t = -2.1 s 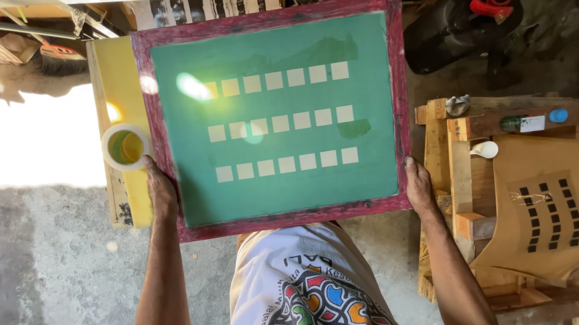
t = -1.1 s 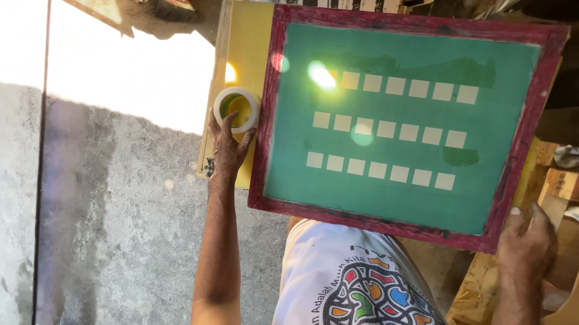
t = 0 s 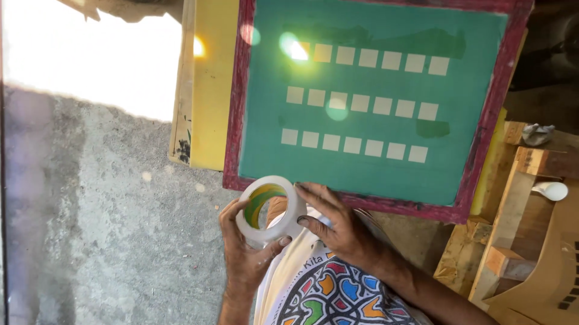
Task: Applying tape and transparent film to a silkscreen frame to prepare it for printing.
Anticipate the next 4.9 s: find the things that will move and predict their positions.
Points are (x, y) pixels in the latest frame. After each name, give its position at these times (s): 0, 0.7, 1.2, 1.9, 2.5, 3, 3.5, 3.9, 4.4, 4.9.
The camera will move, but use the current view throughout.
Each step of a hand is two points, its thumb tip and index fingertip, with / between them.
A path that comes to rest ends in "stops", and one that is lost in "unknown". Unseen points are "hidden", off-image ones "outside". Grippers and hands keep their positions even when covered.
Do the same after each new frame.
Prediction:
roll of clear tape: (271, 211) outside outside (318, 284) (360, 135) (327, 89) (338, 62) (353, 74) (347, 91) (290, 108)
left hand: (291, 240)/(245, 200) outside/(227, 307) outside (281, 272)/(255, 239) (299, 209)/(246, 175) (285, 183)/(244, 159) (285, 176)/(246, 167) (297, 182)/(261, 178) (294, 169)/(271, 135) (294, 183)/(247, 150)
right hand: (299, 227)/(296, 186) outside/(263, 272) (246, 323)/(244, 300) (306, 273)/(305, 219) (307, 193)/(305, 159) (295, 179)/(303, 146) (297, 173)/(305, 149) (315, 178)/(318, 109) (351, 178)/(325, 121) (328, 186)/(300, 156)

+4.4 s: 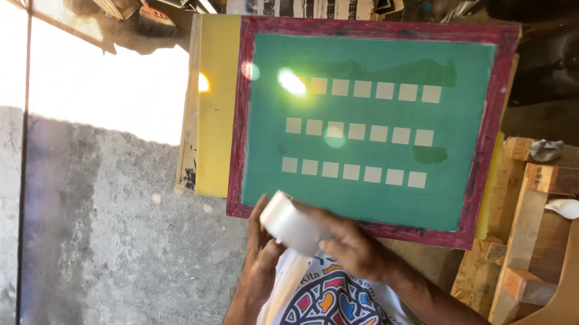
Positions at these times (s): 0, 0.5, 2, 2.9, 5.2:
roll of clear tape: (295, 225) (268, 229) (263, 264) (278, 259) (289, 258)
left hand: (273, 243)/(257, 197) (275, 250)/(235, 213) (223, 251)/(243, 224) (235, 261)/(264, 225) unknown
right hand: (325, 245)/(301, 194) (307, 250)/(281, 224) (316, 269)/(290, 266) (332, 267)/(298, 257) (335, 267)/(325, 242)

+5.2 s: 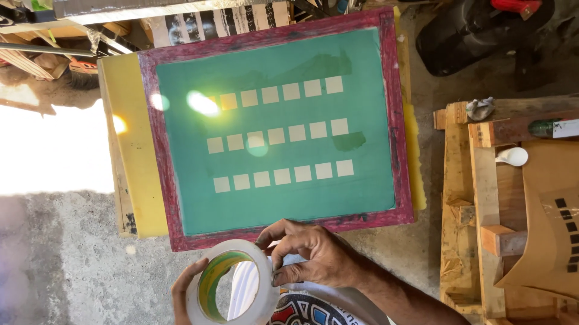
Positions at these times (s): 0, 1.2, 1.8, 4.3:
roll of clear tape: (233, 285) (268, 268) (275, 259) (240, 255)
right hand: (278, 286)/(269, 263) (306, 240)/(304, 232) (316, 234)/(307, 221) (548, 139)/(558, 119)

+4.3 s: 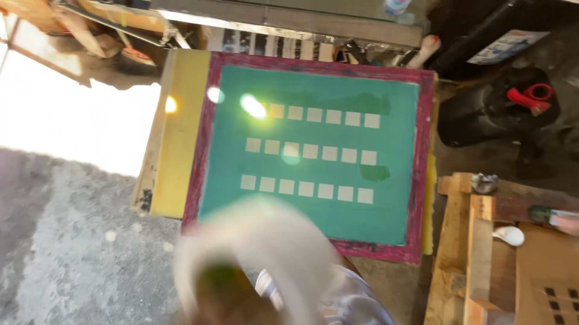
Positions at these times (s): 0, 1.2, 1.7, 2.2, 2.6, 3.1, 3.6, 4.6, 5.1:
roll of clear tape: (253, 266) (158, 157) (178, 157) (178, 157) (178, 157) hidden hidden hidden hidden
strip of clear tape: hidden hidden hidden (399, 144) (392, 144) (392, 130) (394, 129) stops
left hand: (264, 236)/(237, 220) (174, 171)/(169, 162) (302, 153)/(296, 138) (385, 158)/(384, 160) (377, 154)/(374, 157) (379, 146)/(374, 151) (379, 144)/(376, 151) (381, 141)/(378, 147) (381, 141)/(378, 146)
right hand: (536, 212)/(547, 197) (449, 172)/(464, 148) (414, 148)/(420, 120) (398, 124)/(396, 116) (390, 123)/(388, 118) (390, 114)/(383, 106) (387, 112)/(388, 109) (389, 108)/(389, 105) (387, 107)/(389, 105)

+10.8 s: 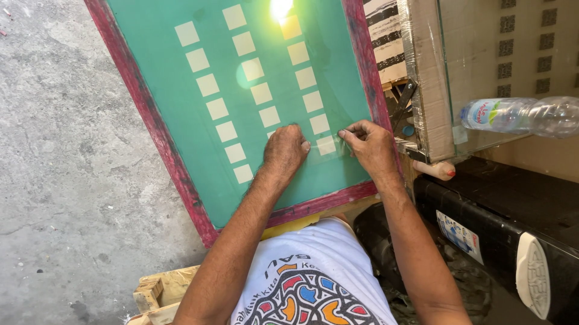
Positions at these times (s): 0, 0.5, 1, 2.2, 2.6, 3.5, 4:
green silkscreen with red wooden frame: (259, 88) (259, 88) (259, 88) (274, 101) (277, 99) (259, 97) (148, 2)
left hand: (308, 146)/(301, 145) (308, 145)/(300, 143) (308, 144)/(299, 142) (323, 147)/(304, 146) (250, 152)/(249, 161) (149, 155)/(165, 142) (25, 151)/(43, 121)
right hand: (341, 133)/(345, 133) (341, 134)/(348, 132) (343, 145)/(348, 129) (408, 154)/(421, 140) (409, 147)/(413, 134) (402, 150)/(409, 152) (428, 132)/(431, 122)

